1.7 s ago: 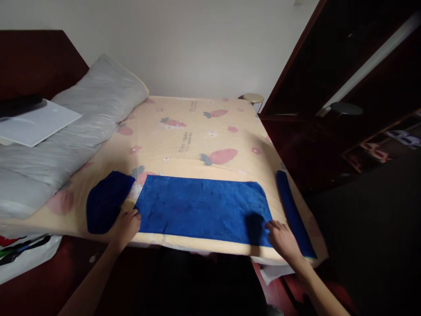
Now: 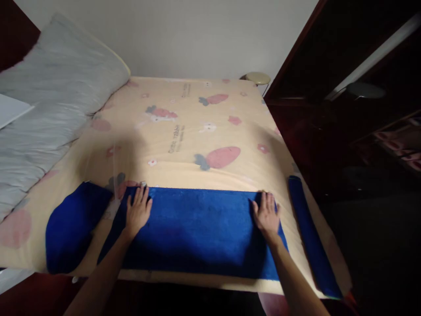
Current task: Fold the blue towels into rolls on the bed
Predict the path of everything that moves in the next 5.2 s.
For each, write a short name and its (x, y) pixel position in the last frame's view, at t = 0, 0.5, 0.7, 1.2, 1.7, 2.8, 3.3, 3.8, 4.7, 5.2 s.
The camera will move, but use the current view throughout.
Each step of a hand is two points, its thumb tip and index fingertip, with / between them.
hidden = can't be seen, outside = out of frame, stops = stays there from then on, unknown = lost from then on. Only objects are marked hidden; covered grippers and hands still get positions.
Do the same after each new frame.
blue towel: (199, 231) (199, 231) (199, 231) (199, 231) (199, 231) (199, 231) (200, 232) (210, 262) (209, 296) (204, 181)
left hand: (152, 199)/(149, 186) (147, 202)/(144, 191) (152, 207)/(149, 194) (124, 243)/(121, 227) (193, 238)/(196, 222) (204, 200)/(207, 194) (199, 191)/(199, 191) (178, 174)/(177, 177) (71, 231)/(79, 201) (103, 175)/(107, 168)
right hand: (251, 203)/(261, 191) (252, 207)/(256, 195) (248, 211)/(257, 199) (264, 248)/(267, 229) (200, 236)/(200, 221) (185, 285)/(191, 268) unknown

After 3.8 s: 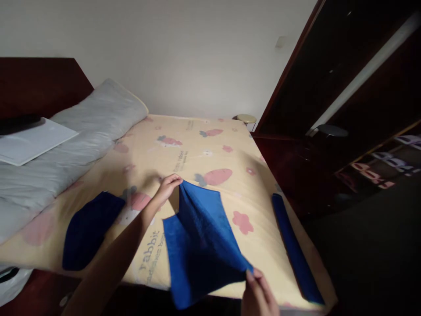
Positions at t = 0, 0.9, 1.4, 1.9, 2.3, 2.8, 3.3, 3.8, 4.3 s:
blue towel: (203, 241) (200, 233) (200, 179) (198, 232) stops
left hand: (183, 182)/(182, 185) (138, 191)/(137, 182) (146, 172)/(145, 171) (159, 265)/(161, 269) (162, 274)/(168, 271) (176, 264)/(180, 246) (186, 259)/(190, 242) (193, 249)/(198, 233) (185, 246)/(188, 231)
right hand: (249, 272)/(243, 272) (264, 199)/(264, 195) (255, 181)/(255, 182) (233, 274)/(232, 280) (228, 275)/(227, 278) (217, 268)/(218, 250) (206, 259)/(207, 242) (199, 249)/(197, 234) (208, 248)/(208, 233)

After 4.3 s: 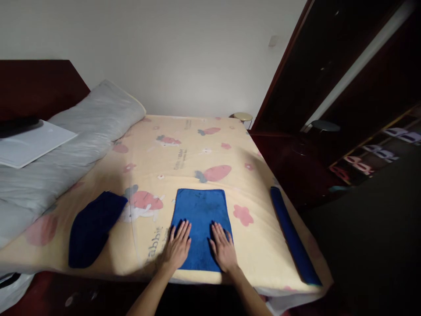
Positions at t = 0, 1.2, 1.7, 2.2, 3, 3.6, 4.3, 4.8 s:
left hand: (189, 239)/(192, 224) (186, 199)/(185, 189) (196, 236)/(197, 221) (189, 265)/(195, 249) (165, 271)/(172, 261) (164, 263)/(170, 260) (163, 266)/(165, 271) (165, 251)/(166, 253)
right hand: (211, 240)/(211, 225) (215, 200)/(218, 190) (204, 235)/(203, 221) (216, 261)/(211, 247) (238, 278)/(230, 263) (238, 273)/(229, 263) (239, 275)/(234, 275) (237, 255)/(234, 251)

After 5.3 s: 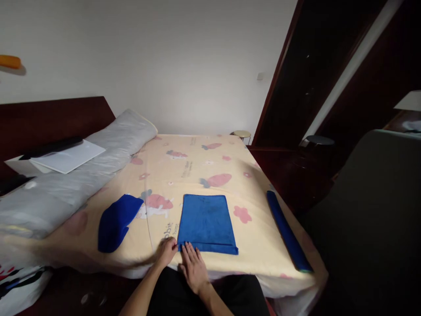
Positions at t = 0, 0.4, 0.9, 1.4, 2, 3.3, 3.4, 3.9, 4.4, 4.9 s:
left hand: (175, 245)/(176, 248) (175, 246)/(176, 248) (182, 246)/(189, 238) (178, 243)/(177, 244) (201, 254)/(206, 240) (178, 248)/(186, 242) (178, 245)/(184, 244) (175, 252)/(180, 250) (197, 252)/(204, 240) (200, 255)/(205, 240)
right hand: (185, 265)/(182, 247) (229, 267)/(222, 251) (234, 252)/(234, 250) (233, 241)/(234, 244) (213, 257)/(207, 243) (233, 252)/(225, 244) (233, 249)/(225, 245) (237, 254)/(232, 251) (208, 256)/(202, 241) (215, 256)/(213, 241)

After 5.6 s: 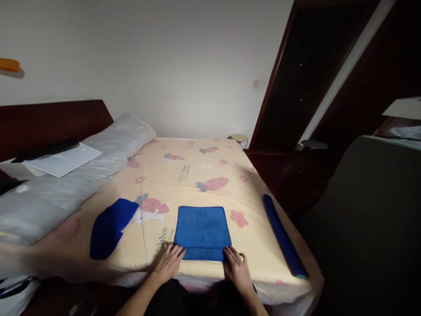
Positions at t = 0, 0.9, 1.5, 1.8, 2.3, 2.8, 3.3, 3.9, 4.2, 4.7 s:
left hand: (179, 259)/(187, 250) (195, 250)/(201, 247) (198, 255)/(205, 241) (183, 257)/(189, 243) (183, 252)/(191, 243) (194, 256)/(200, 246) (186, 251)/(192, 241) (179, 248)/(184, 238) (193, 247)/(197, 235) (195, 252)/(201, 241)
right hand: (229, 262)/(223, 251) (206, 252)/(201, 249) (205, 258)/(199, 245) (220, 257)/(219, 241) (226, 258)/(217, 246) (206, 257)/(202, 248) (218, 253)/(211, 242) (223, 248)/(217, 237) (206, 248)/(202, 238) (209, 252)/(204, 241)

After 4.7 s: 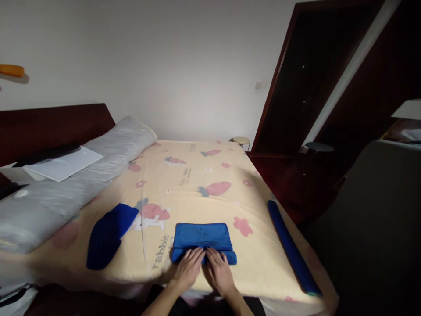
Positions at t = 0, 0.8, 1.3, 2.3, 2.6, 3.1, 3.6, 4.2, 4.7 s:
blue towel: (203, 244) (202, 243) (201, 251) (202, 250) (202, 253) stops
left hand: (196, 262)/(203, 250) (179, 260)/(190, 249) (185, 262)/(190, 248) (199, 258)/(207, 245) (170, 246)/(172, 234) (173, 276)/(187, 260) (179, 259)/(185, 252) (179, 264)/(188, 248) (176, 261)/(182, 254)
right hand: (212, 262)/(206, 250) (220, 263)/(211, 250) (215, 260)/(214, 249) (203, 257)/(201, 245) (235, 252)/(235, 242) (226, 281)/(217, 263) (227, 260)/(221, 254) (224, 266)/(219, 249) (227, 258)/(223, 257)

